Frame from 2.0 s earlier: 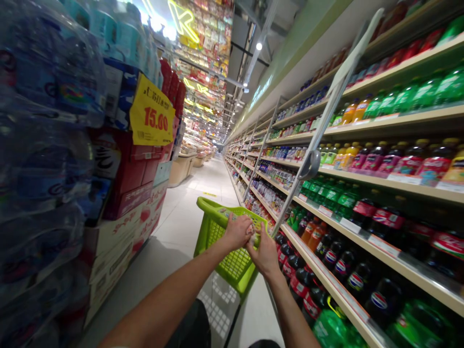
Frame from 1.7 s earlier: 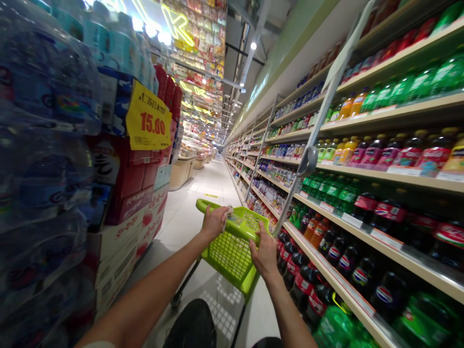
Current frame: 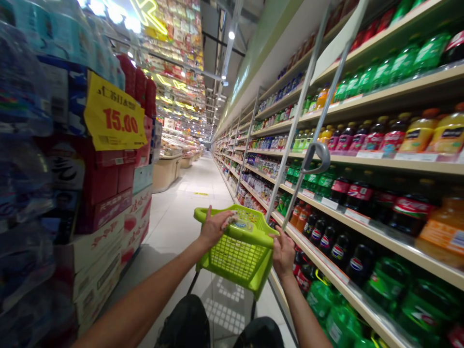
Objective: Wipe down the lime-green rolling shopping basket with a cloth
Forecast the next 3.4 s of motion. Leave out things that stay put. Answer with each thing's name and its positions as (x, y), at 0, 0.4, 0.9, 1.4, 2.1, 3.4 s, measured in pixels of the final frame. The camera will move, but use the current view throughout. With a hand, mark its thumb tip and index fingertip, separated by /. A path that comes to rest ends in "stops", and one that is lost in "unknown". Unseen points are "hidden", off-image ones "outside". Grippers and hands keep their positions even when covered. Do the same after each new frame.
small whitish cloth: (232, 218) (223, 215) (243, 220) (241, 220) (260, 230) (221, 214)
left hand: (226, 222)/(235, 215) (221, 217)/(227, 210) (243, 222)/(249, 216) (238, 223)/(245, 215) (255, 238)/(262, 232) (220, 216)/(225, 209)
right hand: (277, 239)/(275, 227) (274, 239)/(272, 228) (291, 235)/(292, 223) (285, 235)/(284, 224) (265, 230)/(264, 219) (266, 236)/(264, 225)

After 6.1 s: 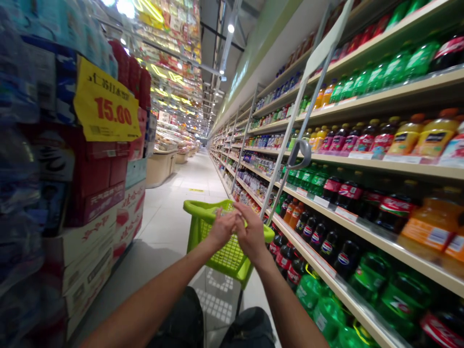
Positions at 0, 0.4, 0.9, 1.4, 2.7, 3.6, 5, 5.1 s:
small whitish cloth: hidden (228, 213) (224, 211) (215, 211) (247, 225) (253, 229) (211, 211) (220, 213)

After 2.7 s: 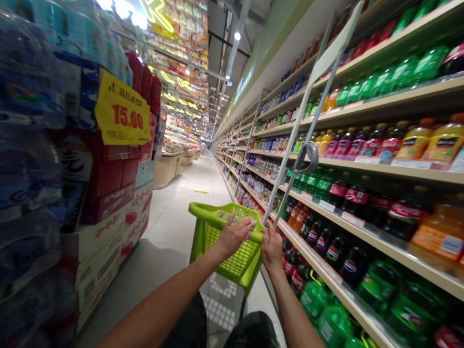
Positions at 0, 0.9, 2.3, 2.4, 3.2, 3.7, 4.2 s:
small whitish cloth: (251, 227) (257, 231) (216, 213) (224, 215) (230, 214) (242, 220) (260, 229)
left hand: (244, 232)/(252, 225) (252, 234)/(258, 228) (219, 219)/(224, 213) (223, 222)/(229, 216) (222, 222)/(228, 217) (233, 228)/(240, 223) (251, 236)/(259, 231)
right hand: (266, 231)/(266, 221) (269, 231)/(272, 219) (254, 225)/(257, 214) (254, 225)/(257, 214) (259, 229)/(260, 217) (258, 229)/(259, 218) (261, 228)/(263, 217)

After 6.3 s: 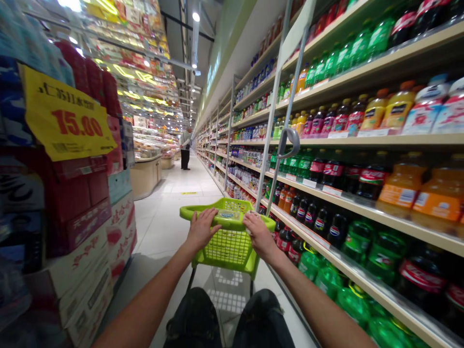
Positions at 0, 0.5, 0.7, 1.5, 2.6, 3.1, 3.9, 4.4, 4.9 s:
lime-green rolling shopping basket: (225, 237) (227, 237) (228, 239) (235, 234) (229, 231) (226, 233) (230, 239) stops
small whitish cloth: (248, 221) (253, 221) (267, 224) (274, 217) (264, 211) (275, 217) (255, 229) (262, 229) (272, 243)
left hand: (219, 225)/(220, 213) (224, 226)/(223, 213) (225, 227)/(224, 214) (226, 222)/(221, 218) (241, 228)/(237, 219) (249, 236)/(245, 222) (239, 250)/(240, 230) (236, 255)/(239, 234) (236, 256)/(239, 234)
right hand: (256, 232)/(244, 223) (258, 233)/(247, 222) (269, 232)/(259, 220) (275, 222)/(268, 211) (267, 216)/(257, 206) (280, 224)/(269, 216) (257, 237)/(249, 232) (266, 240)/(258, 235) (275, 258)/(265, 250)

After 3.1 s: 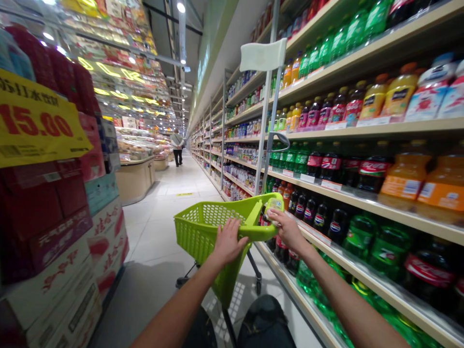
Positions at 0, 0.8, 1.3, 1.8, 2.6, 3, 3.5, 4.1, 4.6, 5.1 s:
lime-green rolling shopping basket: (220, 237) (225, 243) (226, 242) (229, 243) (230, 241) (231, 242) (233, 243) (236, 239) stops
small whitish cloth: (272, 216) (252, 230) (259, 230) (270, 243) (280, 220) (260, 246) (248, 246) (218, 235) (188, 242) (206, 241)
left hand: (246, 239)/(240, 223) (235, 253)/(236, 232) (233, 259)/(235, 236) (232, 260)/(235, 236) (221, 253)/(223, 233) (219, 257)/(222, 235) (206, 257)/(208, 236) (182, 261)/(186, 241) (172, 260)/(181, 239) (178, 261)/(190, 241)
right hand: (278, 224)/(265, 215) (254, 239)/(245, 233) (264, 241)/(255, 236) (274, 259)/(263, 252) (279, 241)/(270, 229) (265, 256)/(254, 249) (250, 258)/(240, 252) (218, 255)/(210, 249) (183, 262)/(177, 257) (203, 257)/(196, 252)

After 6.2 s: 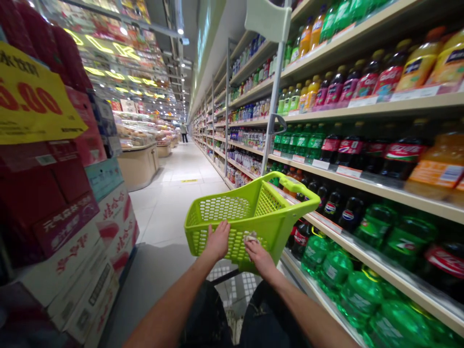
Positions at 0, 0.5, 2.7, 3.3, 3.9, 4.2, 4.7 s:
lime-green rolling shopping basket: (241, 224) (240, 224) (247, 225) (246, 214) stops
small whitish cloth: (250, 241) (262, 237) (271, 209) (247, 211) (212, 220) (232, 220) (221, 219)
left hand: (222, 242)/(231, 224) (228, 242)/(236, 224) (233, 242)/(237, 228) (248, 214)/(245, 204) (211, 224)/(216, 218) (225, 224)/(231, 218) (215, 227)/(220, 218)
right hand: (248, 249)/(241, 244) (262, 245)/(254, 239) (265, 221)/(258, 217) (248, 218)/(242, 208) (259, 221)/(251, 209) (254, 220)/(247, 213) (250, 221)/(246, 215)

